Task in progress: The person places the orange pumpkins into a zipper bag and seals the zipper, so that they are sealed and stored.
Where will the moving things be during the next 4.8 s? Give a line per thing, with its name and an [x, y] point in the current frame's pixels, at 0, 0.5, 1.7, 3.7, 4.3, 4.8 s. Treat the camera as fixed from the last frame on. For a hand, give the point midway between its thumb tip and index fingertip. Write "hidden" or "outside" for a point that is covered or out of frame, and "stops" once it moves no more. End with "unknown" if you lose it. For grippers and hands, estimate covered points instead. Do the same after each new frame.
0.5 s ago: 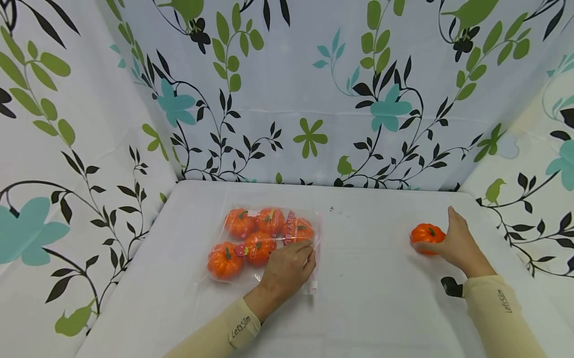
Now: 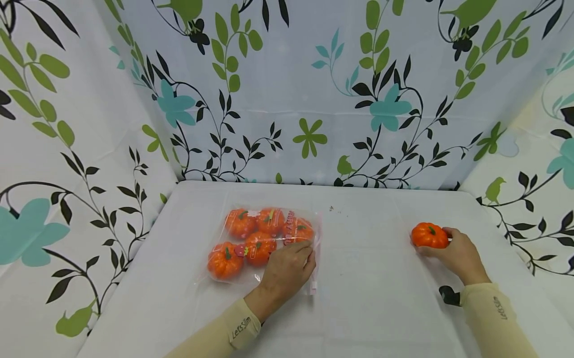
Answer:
small orange pumpkin: [430, 238] [390, 238] [312, 261] [280, 257] stops
left hand: [309, 252] [309, 251] [307, 253] [310, 253] [312, 267] [314, 275]
right hand: [427, 238] [386, 238] [303, 260] [304, 255] [319, 256] [321, 265]

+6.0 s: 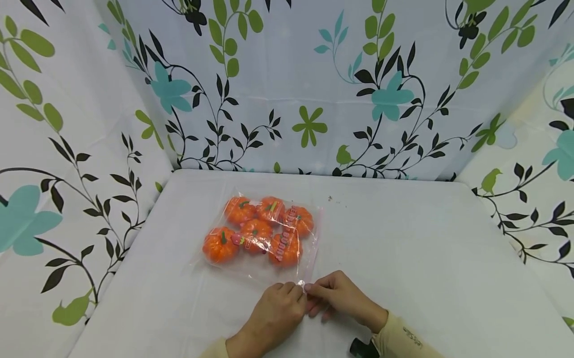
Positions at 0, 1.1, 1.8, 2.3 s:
right hand: [301, 294] [298, 278] [309, 245] [321, 228]

